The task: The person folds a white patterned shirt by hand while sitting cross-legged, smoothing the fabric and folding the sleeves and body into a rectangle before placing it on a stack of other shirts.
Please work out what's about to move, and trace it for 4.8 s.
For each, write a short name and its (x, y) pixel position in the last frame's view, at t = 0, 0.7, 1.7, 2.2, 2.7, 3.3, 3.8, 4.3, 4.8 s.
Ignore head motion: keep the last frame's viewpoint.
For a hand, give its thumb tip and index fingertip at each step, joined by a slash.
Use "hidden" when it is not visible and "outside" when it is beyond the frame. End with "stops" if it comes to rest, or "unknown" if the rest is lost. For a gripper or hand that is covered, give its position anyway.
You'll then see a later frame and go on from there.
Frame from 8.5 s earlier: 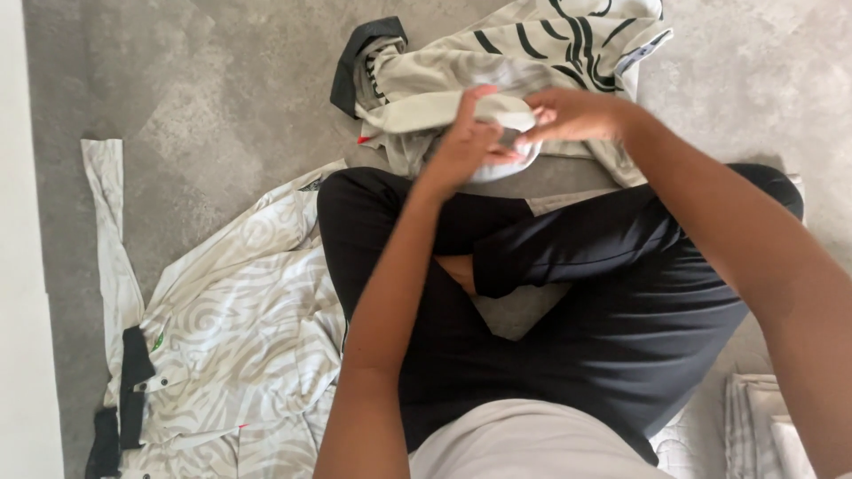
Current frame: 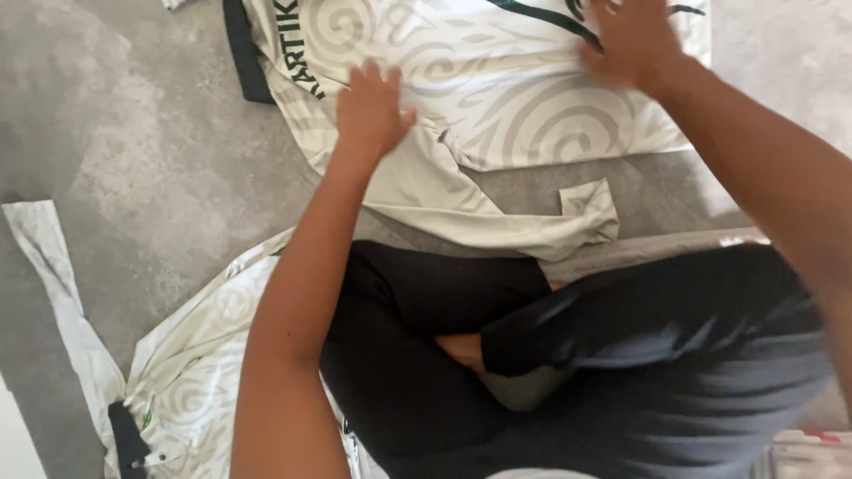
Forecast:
white patterned long-sleeve shirt with dark collar: (486, 67) (472, 126) (484, 162) (476, 138) (482, 152) (473, 140) (462, 148) stops
left hand: (411, 109)/(392, 76) (410, 227)/(396, 236) (438, 258)/(411, 215) (431, 176)/(427, 184) (281, 240)/(279, 242) (301, 281)/(303, 260) (298, 302)/(304, 266) (283, 249)/(286, 249) (285, 222)/(281, 190)

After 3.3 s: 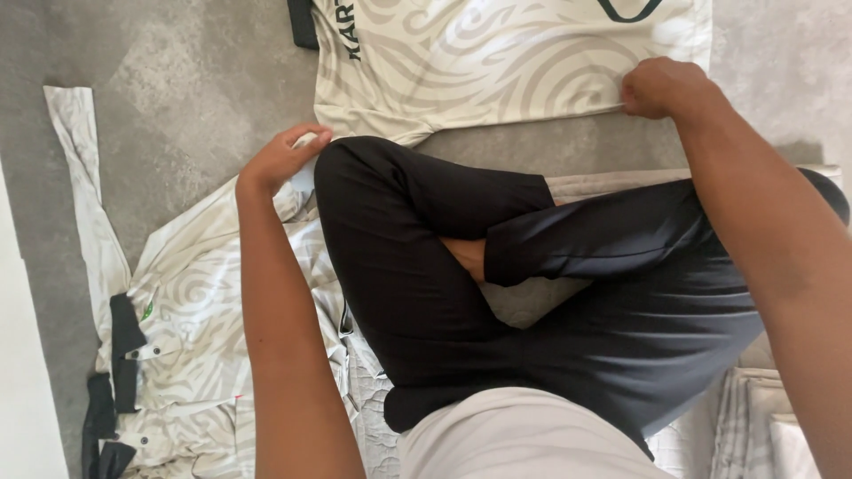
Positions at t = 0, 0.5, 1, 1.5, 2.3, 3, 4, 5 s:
white patterned long-sleeve shirt with dark collar: (499, 56) (492, 41) (498, 28) (494, 30) (510, 11) (510, 9) outside outside
left hand: (331, 132)/(331, 130) (320, 173)/(329, 148) (318, 104)/(320, 107) (323, 80)/(322, 51) (349, 56)/(321, 59) (322, 11)/(321, 23) (313, 8)/(306, 19) (371, 12)/(344, 29)
right hand: (637, 102)/(645, 110) (636, 87)/(635, 74) (689, 93)/(682, 84) (680, 64)/(685, 63) (696, 42)/(693, 49) (715, 14)/outside outside/(744, 10) (711, 3)/(725, 7)

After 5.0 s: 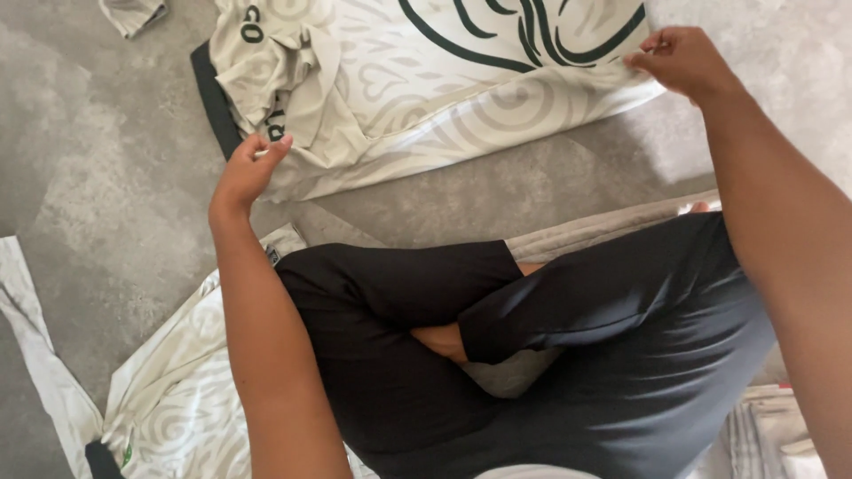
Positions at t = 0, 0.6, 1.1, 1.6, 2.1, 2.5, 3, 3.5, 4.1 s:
left hand: (286, 137)/(261, 159) (263, 133)/(259, 118) (271, 172)/(266, 177) (249, 165)/(249, 170) (339, 134)/(323, 113) (398, 141)/(377, 136) (385, 104)/(371, 107) (406, 102)/(398, 78) (470, 141)/(471, 96)
right hand: (626, 58)/(640, 58) (641, 38)/(653, 41) (629, 68)/(672, 77) (650, 39)/(669, 16) (653, 67)/(664, 35) (658, 70)/(661, 50) unknown

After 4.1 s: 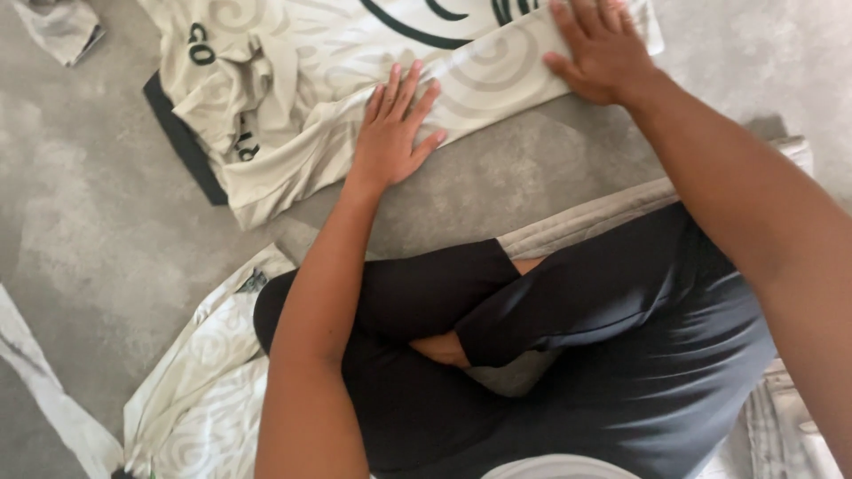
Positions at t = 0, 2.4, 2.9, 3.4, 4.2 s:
white patterned long-sleeve shirt with dark collar: (393, 64) (385, 77) (379, 79) (386, 80) (386, 91)
left hand: (443, 132)/(439, 82) (292, 143)/(265, 123) (241, 134)/(234, 137) (265, 121)/(263, 122) (296, 182)/(291, 174)

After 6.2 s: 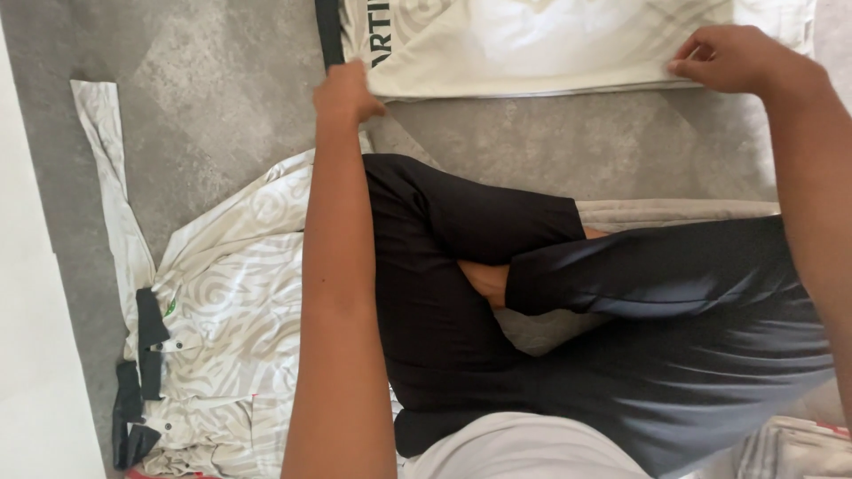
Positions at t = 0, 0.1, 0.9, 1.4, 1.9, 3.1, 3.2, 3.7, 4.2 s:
white patterned long-sleeve shirt with dark collar: (559, 40) (563, 39) (555, 31) (556, 13) outside (550, 22) (551, 18) (549, 8) (552, 44)
left hand: (386, 106)/(357, 80) (364, 94)/(343, 63) (349, 99)/(329, 77) (466, 97)/(445, 89) (534, 35)/outside (427, 95)/(425, 72) (427, 103)/(432, 74) (420, 82)/(424, 85) (429, 162)/(413, 150)
right hand: (674, 67)/(687, 60) (672, 72)/(686, 63) (674, 66)/(687, 68) (629, 67)/(646, 70) (673, 19)/outside (714, 15)/outside (696, 29)/outside (667, 82)/(670, 80) (656, 150)/(657, 146)

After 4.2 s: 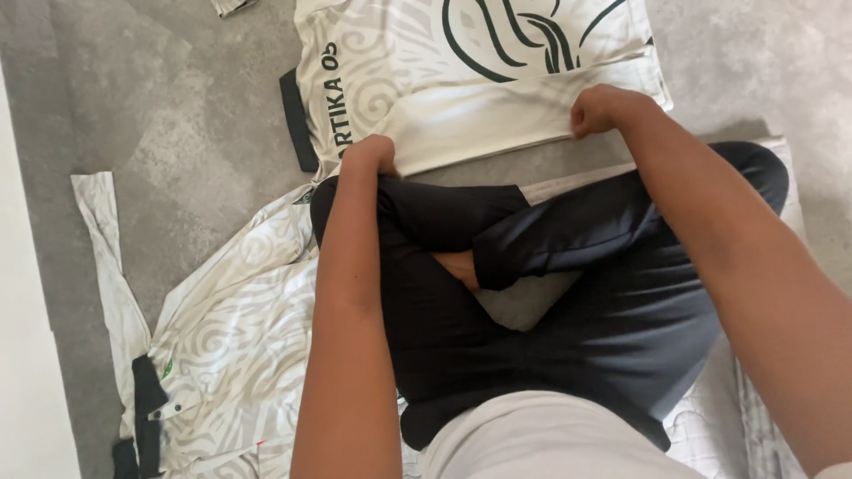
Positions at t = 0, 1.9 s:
white patterned long-sleeve shirt with dark collar: (473, 69) (475, 89)
left hand: (396, 180)/(380, 173) (385, 138)/(370, 142)
right hand: (577, 134)/(578, 132) (625, 81)/(632, 55)

